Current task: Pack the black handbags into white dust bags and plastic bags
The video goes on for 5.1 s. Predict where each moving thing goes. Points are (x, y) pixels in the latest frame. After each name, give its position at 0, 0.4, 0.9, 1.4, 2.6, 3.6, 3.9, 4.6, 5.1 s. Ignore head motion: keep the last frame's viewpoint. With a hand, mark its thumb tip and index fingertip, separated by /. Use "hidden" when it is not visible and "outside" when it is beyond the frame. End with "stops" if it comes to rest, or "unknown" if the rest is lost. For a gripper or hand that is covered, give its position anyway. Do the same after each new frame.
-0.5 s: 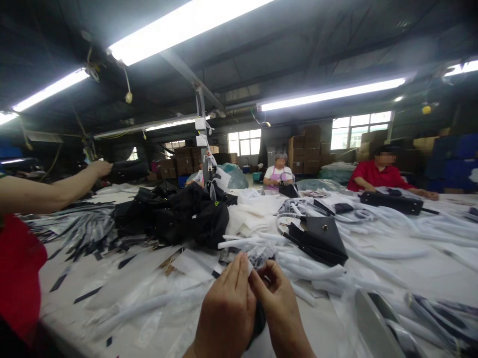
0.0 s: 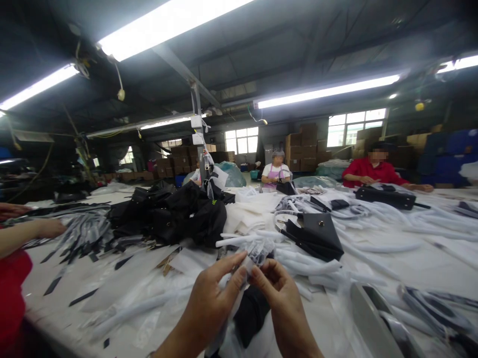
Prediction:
black handbag in white wrapping: (248, 316) (249, 315) (252, 305) (250, 306) (245, 318) (247, 317) (246, 309) (249, 312) (247, 314)
piece of clear tape: hidden hidden outside outside (248, 265) (255, 277) (251, 272) stops
left hand: (245, 271)/(248, 254) (258, 269)/(246, 251) (248, 266)/(238, 250) (246, 265)/(235, 252) (250, 272)/(248, 258) (246, 272)/(244, 257) (243, 267)/(240, 254) (244, 272)/(240, 258) (247, 269)/(245, 257)
right hand: (255, 270)/(260, 270) (267, 272)/(266, 269) outside outside (250, 264)/(257, 286) (261, 275)/(262, 289) (257, 274)/(256, 285) (252, 272)/(247, 280) (253, 271)/(244, 260)

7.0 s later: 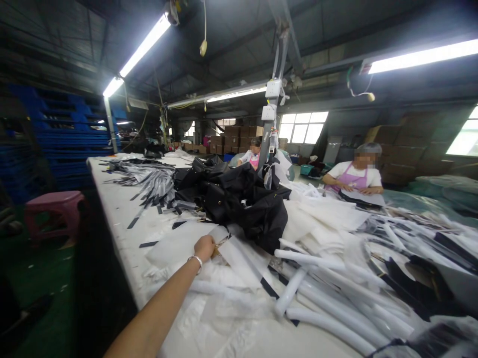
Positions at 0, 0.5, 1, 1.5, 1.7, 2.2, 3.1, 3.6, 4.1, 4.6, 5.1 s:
brown and white hang tag with string: hidden (219, 242) (293, 282) hidden hidden hidden hidden hidden hidden hidden outside

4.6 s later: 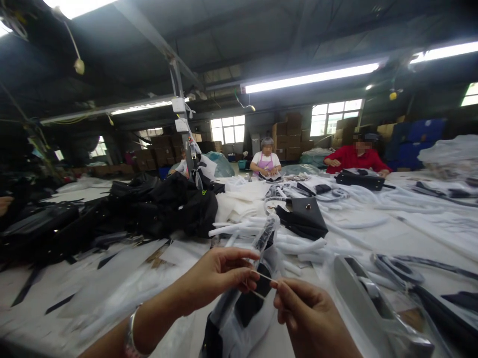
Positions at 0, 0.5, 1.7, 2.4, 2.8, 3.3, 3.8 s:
black handbag in white wrapping: (245, 308) (245, 308) (245, 308) (245, 308) (245, 308) (233, 319) (227, 325)
brown and white hang tag with string: (267, 288) (252, 303) (252, 280) (238, 288) (235, 291) (204, 315) hidden
left hand: (256, 268)/(259, 256) (246, 298)/(250, 295) (226, 279)/(226, 258) (241, 299)/(233, 245) (239, 287)/(222, 238) (210, 302)/(208, 306) unknown
right hand: (280, 284)/(273, 289) (242, 281)/(244, 301) (250, 287)/(256, 275) (244, 278)/(231, 250) (242, 282)/(234, 262) (239, 290)/(225, 272) (236, 285)/(221, 281)

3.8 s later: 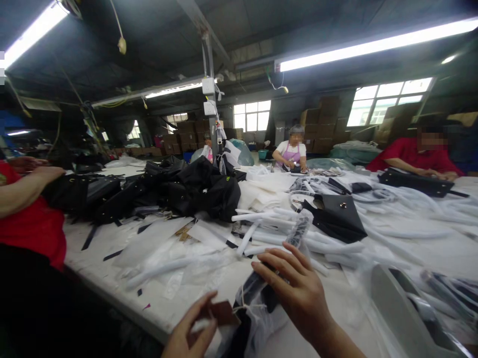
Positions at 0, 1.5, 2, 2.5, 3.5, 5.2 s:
black handbag in white wrapping: (261, 310) (299, 255) (450, 298) outside outside outside
black flap handbag with gold clasp: (338, 218) (338, 218) (338, 218) (338, 218) (335, 214) (305, 259)
brown and white hang tag with string: hidden hidden (330, 253) hidden (408, 266) (408, 266)
right hand: (271, 274)/(255, 267) (376, 236)/(364, 225) outside outside (351, 211)/(347, 217) unknown

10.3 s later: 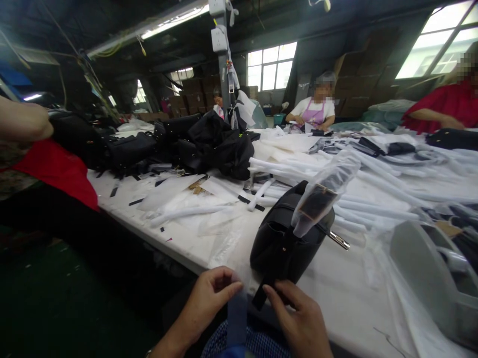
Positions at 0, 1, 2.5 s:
black flap handbag with gold clasp: (288, 239) (284, 234) (292, 230)
narrow clear plastic sleeve: (237, 316) (240, 312) (262, 282)
left hand: (244, 285)/(240, 287) (238, 320)/(239, 315) (267, 247)/(272, 249)
right hand: (265, 289)/(267, 291) (260, 284)/(262, 300) (277, 261)/(276, 266)

